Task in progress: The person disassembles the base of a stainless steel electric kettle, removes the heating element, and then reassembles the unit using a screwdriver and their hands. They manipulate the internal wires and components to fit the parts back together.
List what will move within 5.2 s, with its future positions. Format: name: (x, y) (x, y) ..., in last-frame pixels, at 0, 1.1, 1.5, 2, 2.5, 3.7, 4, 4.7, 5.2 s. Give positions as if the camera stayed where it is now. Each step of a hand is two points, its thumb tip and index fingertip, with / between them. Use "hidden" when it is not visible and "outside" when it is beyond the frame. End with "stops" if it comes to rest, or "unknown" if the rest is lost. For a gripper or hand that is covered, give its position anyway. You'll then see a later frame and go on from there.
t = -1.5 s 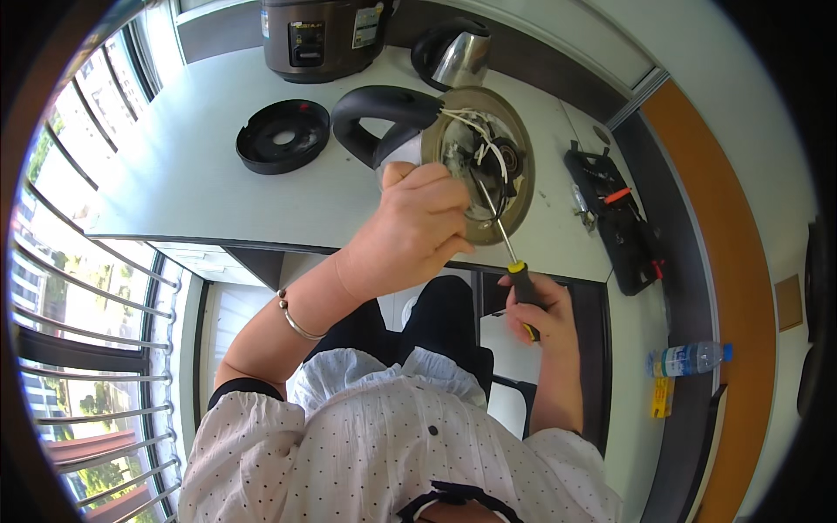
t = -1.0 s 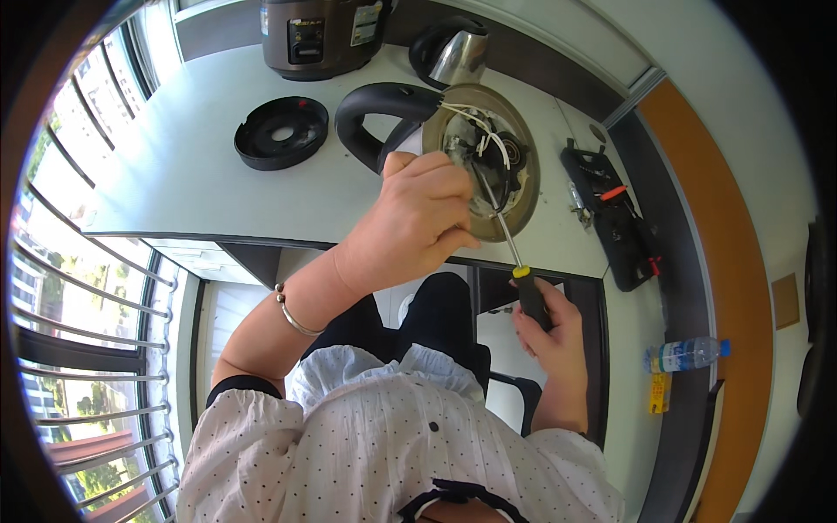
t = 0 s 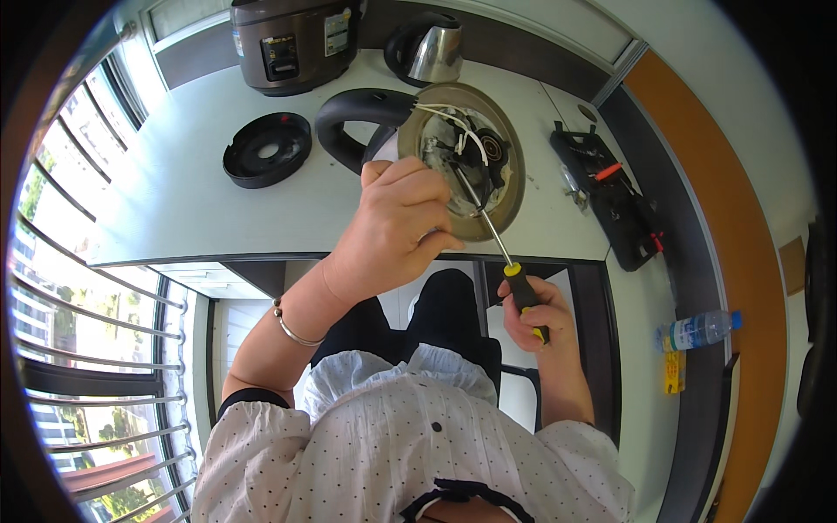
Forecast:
stainless steel kettle with open base: (442, 157) (442, 157) (440, 153) (438, 154) (422, 169) (427, 188) (429, 181) (429, 185) (421, 186)
black and yellow screwdriver: (511, 268) (509, 264) (507, 261) (522, 228) (547, 210) (473, 95) (470, 95) (464, 106) (439, 83)
left hand: (453, 246)/(439, 233) (456, 243)/(441, 235) (453, 235)/(439, 223) (432, 196)/(416, 176) (412, 143)/(399, 129) (408, 145)/(400, 124) (411, 140)/(400, 119) (429, 149)/(409, 137) (408, 121)/(385, 122)
right hand: (527, 316)/(501, 294) (506, 303)/(502, 276) (513, 300)/(496, 275) (553, 270)/(518, 248) (578, 252)/(556, 231) (470, 158)/(487, 116) (468, 149)/(486, 114) (464, 157)/(483, 118) (454, 138)/(465, 98)

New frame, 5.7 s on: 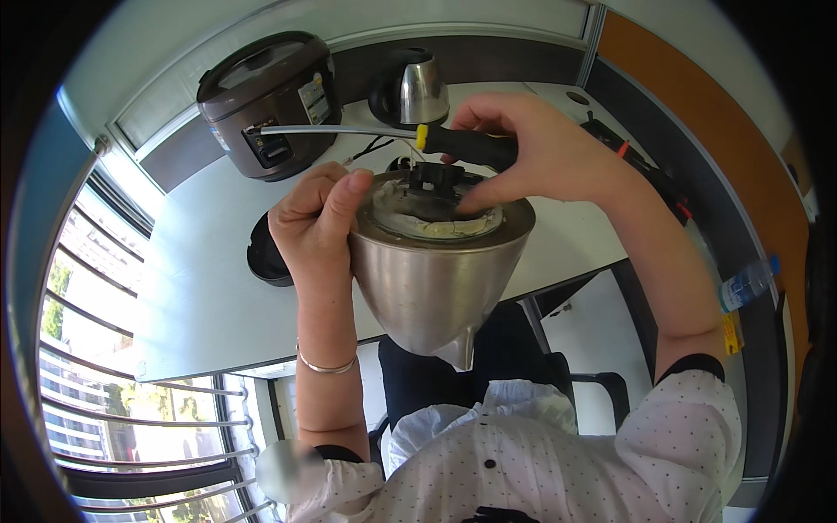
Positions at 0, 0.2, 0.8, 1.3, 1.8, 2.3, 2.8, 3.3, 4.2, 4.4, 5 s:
stainless steel kettle with open base: (438, 259) (429, 259) (437, 245) (432, 234) (437, 228) (443, 232) (446, 238) (450, 242) (481, 246) (487, 249) (464, 245)
black and yellow screwdriver: (424, 136) (425, 134) (455, 119) (465, 108) (460, 108) (468, 111) (483, 138) (481, 145) (531, 197) (537, 218) (552, 238)
left hand: (367, 172)/(347, 217) (348, 172)/(338, 214) (374, 151)/(360, 189) (389, 146)/(363, 186) (388, 150)/(365, 184) (400, 154)/(375, 186) (411, 167)/(371, 196) (425, 194)/(381, 171) (452, 312)/(475, 235) (442, 304)/(474, 246) (372, 250)/(409, 234)
right hand: (473, 204)/(457, 150) (468, 202)/(450, 150) (472, 179)/(459, 129) (470, 163)/(466, 125) (466, 161)/(465, 128) (471, 165)/(469, 132) (485, 202)/(481, 157) (487, 204)/(487, 168) (514, 252)/(525, 218) (511, 268)/(525, 240) (529, 279)/(536, 257)

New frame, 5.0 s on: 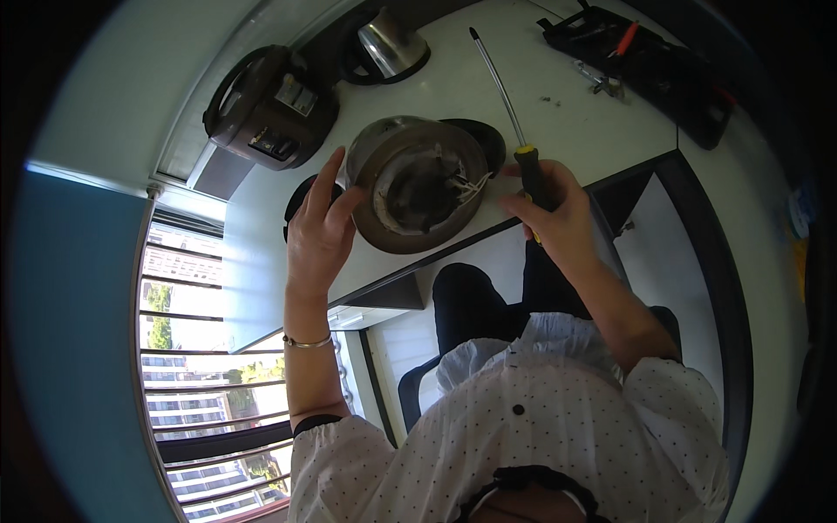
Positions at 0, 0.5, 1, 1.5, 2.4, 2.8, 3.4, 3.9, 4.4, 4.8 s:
stainless steel kettle with open base: (418, 183) (423, 187) (426, 183) (414, 180) (385, 170) (371, 166) (364, 175) stops
black and yellow screwdriver: (524, 150) (519, 147) (514, 152) (522, 148) (526, 161) (559, 127) (528, 110) (520, 111) (517, 113) (513, 130)
left hand: (347, 208)/(357, 190) (393, 258)/(402, 204) (438, 230)/(430, 196) (417, 228)/(405, 193) (375, 212)/(357, 184) (366, 202)/(338, 182) (366, 207)/(334, 194) (366, 212)/(338, 199) (367, 202)/(338, 192) (370, 200)/(341, 190)
right hand: (502, 202)/(516, 175) (497, 197)/(511, 167) (493, 201)/(501, 170) (496, 204)/(504, 172) (510, 216)/(513, 188) (554, 166)/(562, 148) (548, 132)/(547, 110) (541, 130)/(538, 109) (541, 128)/(537, 106) (428, 157)/(417, 124)

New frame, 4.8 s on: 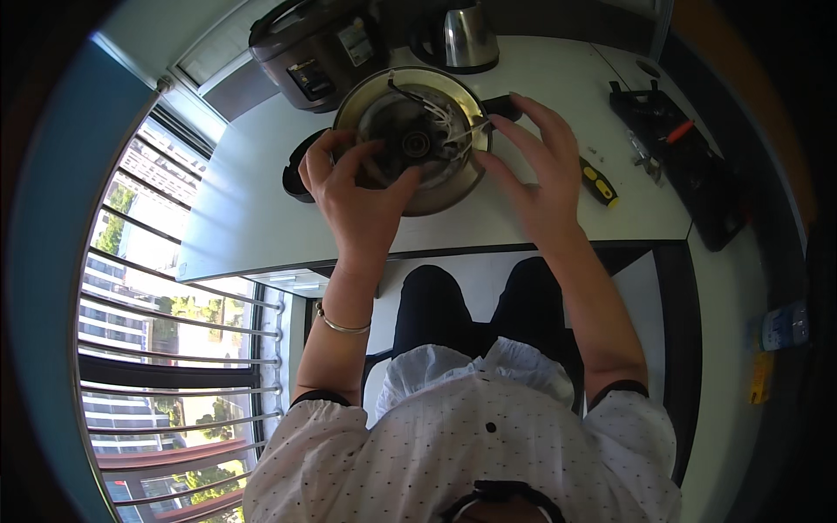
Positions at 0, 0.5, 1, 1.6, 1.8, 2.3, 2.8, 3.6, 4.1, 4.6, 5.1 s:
stainless steel kettle with open base: (413, 140) (409, 144) (410, 139) (404, 145) (399, 146) (386, 153) (380, 149) (382, 146) (374, 152) (383, 167) (381, 169)
left hand: (407, 173)/(381, 151) (407, 178)/(381, 156) (417, 179)/(381, 146) (421, 228)/(370, 127) (412, 217)/(363, 131) (409, 222)/(347, 146) (411, 217)/(346, 143) (412, 213)/(346, 145) (410, 219)/(340, 152) (421, 232)/(348, 171) (420, 237)/(343, 177)
right hand: (485, 156)/(496, 122) (452, 159)/(460, 133) (456, 150)/(461, 132) (452, 151)/(456, 132) (448, 149)/(452, 130) (432, 146)/(437, 124) (419, 132)/(429, 110) (424, 126)/(428, 95) (437, 154)/(436, 144) (440, 162)/(441, 159) (453, 173)/(454, 159)

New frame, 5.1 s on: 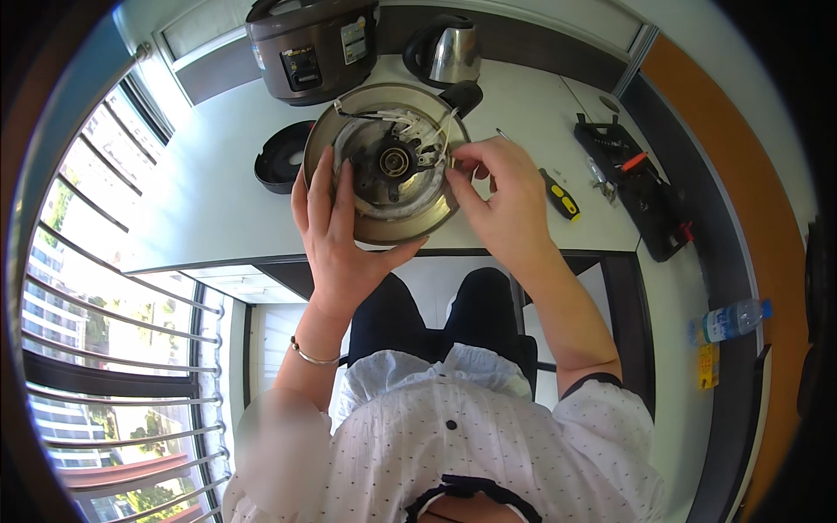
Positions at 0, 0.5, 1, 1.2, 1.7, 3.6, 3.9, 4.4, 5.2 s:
stainless steel kettle with open base: (387, 162) (384, 162) (398, 171) (401, 172) (410, 175) (422, 186) (422, 186) (428, 188) (435, 182)
left hand: (409, 234)/(350, 163) (408, 235)/(344, 163) (418, 241)/(360, 168) (421, 243)/(364, 171) (428, 242)/(378, 173) (391, 196)/(395, 124) (378, 177)/(397, 126) (376, 184)/(394, 130) (400, 198)/(409, 141)
right hand: (456, 175)/(461, 162) (439, 180)/(433, 160) (456, 169)/(462, 160) (453, 178)/(458, 175) (458, 175)/(466, 177) (462, 220)/(463, 200) (461, 216)/(462, 204) (459, 205)/(457, 210) (473, 199)/(471, 198)

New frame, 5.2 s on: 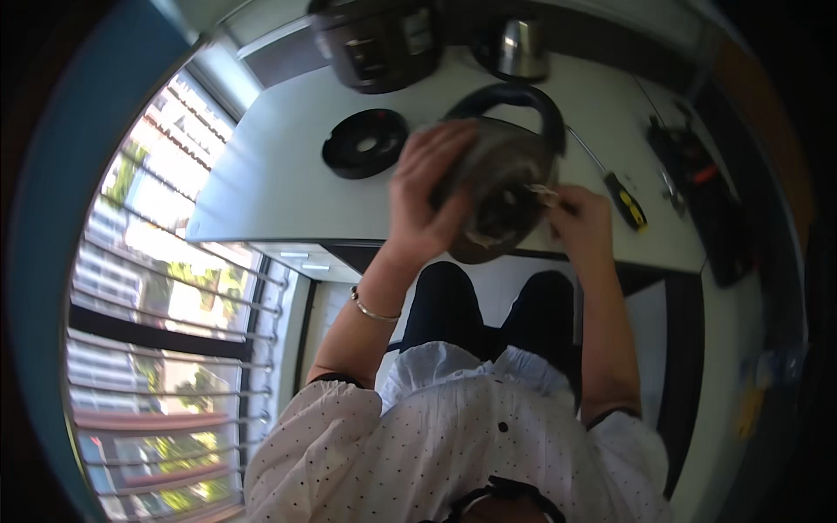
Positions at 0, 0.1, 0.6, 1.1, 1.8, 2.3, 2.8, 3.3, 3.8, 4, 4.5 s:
stainless steel kettle with open base: (497, 179) (494, 171) (502, 160) (513, 163) (529, 176) (503, 178) (500, 181) (497, 185) (498, 184) (492, 180) (487, 173)
left hand: (459, 193)/(469, 137) (482, 192)/(486, 135) (528, 196)/(521, 141) (516, 202)/(499, 142) (437, 162)/(441, 158) (415, 143)/(416, 142) (437, 159)/(437, 109) (440, 155)/(460, 118) (437, 155)/(452, 120) (430, 145)/(447, 113) (423, 131)/(441, 105)
right hand: (537, 199)/(536, 197) (562, 203)/(556, 192) (589, 190)/(588, 193) (607, 202)/(604, 189) (582, 208)/(583, 200) (562, 203)/(557, 202) (549, 202)/(544, 200) (530, 209)/(530, 209) (530, 210)/(533, 211) (526, 197)/(530, 200) (523, 195)/(523, 183)

